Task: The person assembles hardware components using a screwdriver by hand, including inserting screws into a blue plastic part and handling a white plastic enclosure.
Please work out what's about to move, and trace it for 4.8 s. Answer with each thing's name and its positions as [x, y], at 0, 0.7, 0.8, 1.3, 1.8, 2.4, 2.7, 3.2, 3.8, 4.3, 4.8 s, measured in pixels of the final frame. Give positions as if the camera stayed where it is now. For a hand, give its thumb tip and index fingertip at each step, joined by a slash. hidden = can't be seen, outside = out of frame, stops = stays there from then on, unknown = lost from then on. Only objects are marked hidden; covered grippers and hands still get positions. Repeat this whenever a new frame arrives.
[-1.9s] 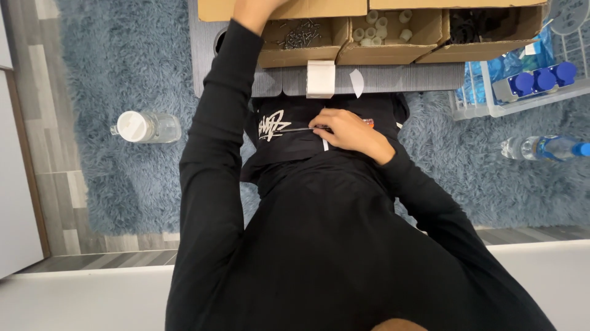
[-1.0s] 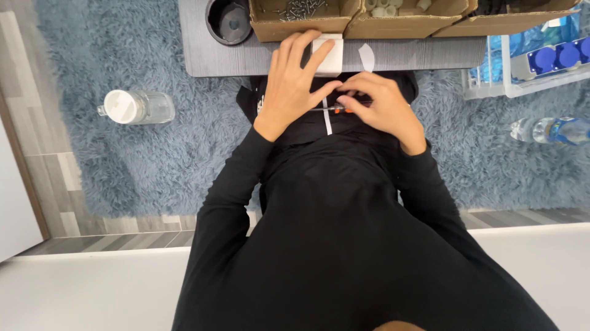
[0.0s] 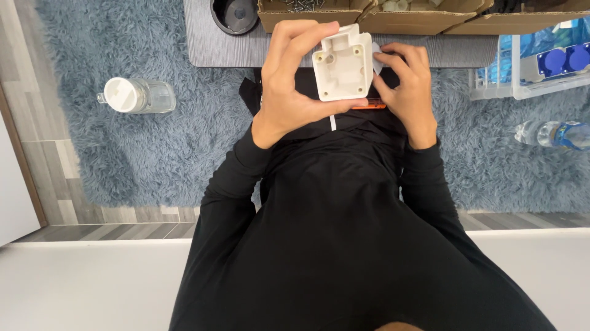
white plastic enclosure: [342, 64] [339, 66] [338, 65] [333, 70] [339, 69] [336, 72] [337, 75] [334, 72] [331, 77] [328, 80] [325, 82]
thin white plastic scraper: [376, 57] [391, 53] [394, 51] [409, 61] [409, 55] [394, 57] [404, 58] [389, 71] [380, 74] [373, 74] [370, 81]
left hand: [368, 103]/[332, 27] [370, 111]/[329, 26] [370, 111]/[326, 27] [339, 102]/[333, 16] [339, 96]/[344, 34] [334, 104]/[345, 27] [340, 114]/[339, 40] [324, 98]/[339, 34] [321, 96]/[345, 41] [320, 97]/[344, 45] [314, 93]/[342, 49]
right hand: [376, 67]/[377, 55] [404, 53]/[398, 50] [407, 52]/[403, 50] [409, 60]/[414, 50] [410, 56]/[421, 38] [397, 55]/[405, 34] [397, 58]/[395, 53] [383, 71]/[376, 68] [374, 75]/[367, 73] [369, 78]/[362, 77] [366, 86]/[361, 83]

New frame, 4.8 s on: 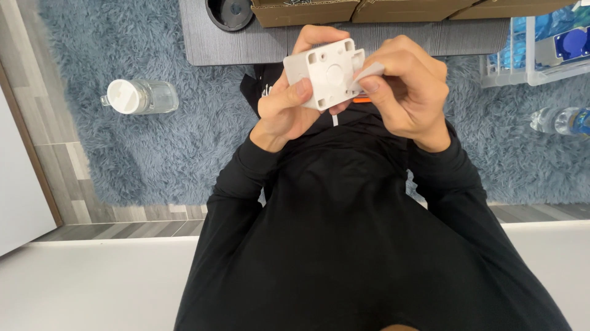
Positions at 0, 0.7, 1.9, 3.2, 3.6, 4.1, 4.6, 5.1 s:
white plastic enclosure: [324, 74] [322, 74] [332, 90] [331, 89] [330, 87] [332, 75] [337, 69] [338, 74]
left hand: [311, 86]/[341, 39] [308, 86]/[339, 40] [364, 113]/[324, 79] [359, 114]/[321, 75] [358, 113]/[319, 73] [353, 105]/[321, 59] [362, 105]/[321, 54] [367, 107]/[324, 57]
right hand: [366, 77]/[362, 73] [363, 74]/[360, 73] [373, 68]/[376, 81] [369, 74]/[372, 86] [368, 76]/[369, 87] [371, 65]/[371, 75] [362, 74]/[362, 65] [358, 81]/[351, 75]

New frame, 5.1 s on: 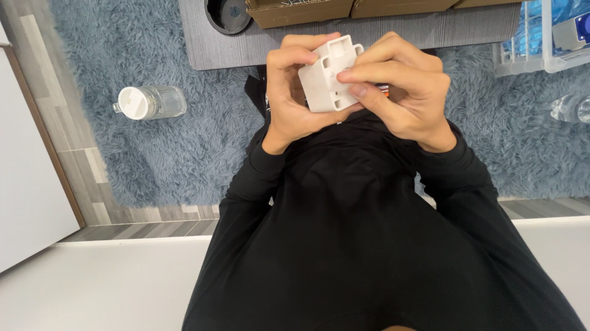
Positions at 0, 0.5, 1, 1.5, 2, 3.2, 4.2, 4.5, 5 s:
white plastic enclosure: [330, 74] [331, 75] [329, 73] [328, 73] [337, 68] [331, 77] [334, 86] stops
thin white plastic scraper: hidden hidden hidden hidden [379, 71] [398, 56] hidden hidden hidden
left hand: [362, 107]/[313, 58] [363, 107]/[316, 58] [365, 101]/[320, 55] [363, 102]/[321, 55] [365, 94]/[331, 37] [345, 97]/[325, 40] [364, 102]/[339, 51] [359, 103]/[340, 49] [354, 106]/[337, 49]
right hand: [351, 81]/[343, 75] [350, 80]/[340, 77] [349, 71]/[341, 68] [350, 74]/[340, 71] [361, 71]/[355, 64] [392, 57]/[396, 42] [351, 75]/[344, 78] [349, 72]/[341, 75] [346, 72]/[338, 74]

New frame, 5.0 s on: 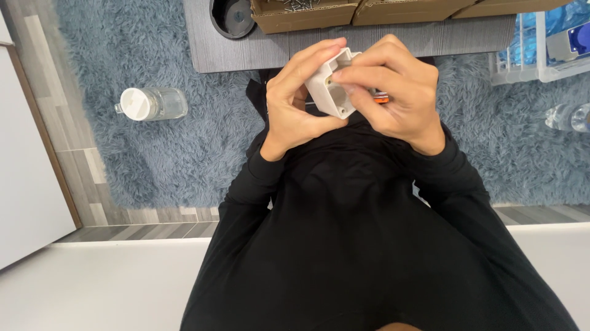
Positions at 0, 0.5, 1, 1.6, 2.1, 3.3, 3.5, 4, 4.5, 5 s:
white plastic enclosure: [332, 85] [332, 84] [334, 82] [336, 83] [334, 76] [333, 66] [334, 66] [336, 68] [339, 71] [338, 73]
left hand: [354, 106]/[338, 50] [349, 104]/[339, 50] [349, 102]/[342, 49] [352, 105]/[343, 49] [353, 97]/[341, 41] [355, 69]/[333, 39] [353, 69]/[335, 41] [361, 72]/[338, 41] [359, 73]/[340, 44] [359, 77]/[344, 47]
right hand: [346, 73]/[338, 74] [349, 70]/[341, 69] [352, 68]/[343, 69] [354, 67]/[346, 68] [354, 60]/[344, 63] [348, 66]/[354, 63] [350, 64]/[356, 61] [344, 70]/[352, 66] [345, 70]/[356, 64] [353, 66]/[361, 63]

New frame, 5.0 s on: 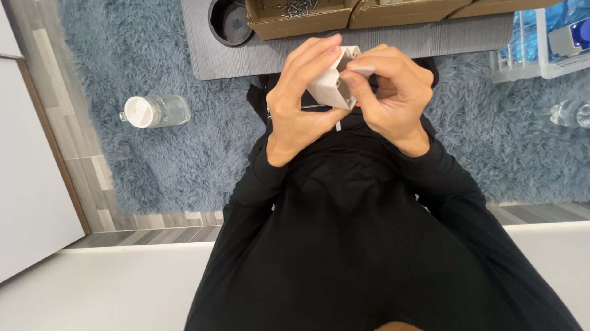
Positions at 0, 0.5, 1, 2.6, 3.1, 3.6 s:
white plastic enclosure: [333, 78] [334, 83] [334, 82] [336, 37] hidden hidden
thin white plastic scraper: [360, 71] [362, 75] [361, 76] [386, 45] [387, 21] [387, 21]
left hand: [354, 80]/[336, 52] [358, 91]/[336, 54] [357, 93]/[336, 54] [342, 64]/[325, 2] unknown
right hand: [347, 71]/[354, 67] [349, 76]/[356, 71] [349, 75]/[352, 73] [383, 47]/[383, 33] [374, 47]/[379, 31] [371, 46]/[374, 32]

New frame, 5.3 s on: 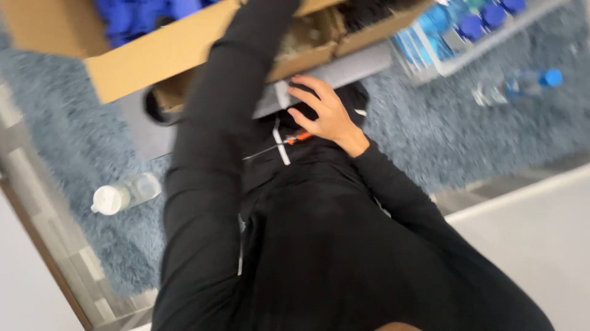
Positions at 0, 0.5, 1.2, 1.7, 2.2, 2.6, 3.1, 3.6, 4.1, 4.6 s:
white socket with blue cover: [463, 32] [474, 15] outside [351, 97] [285, 119] [271, 113] [271, 113] [272, 114] stops

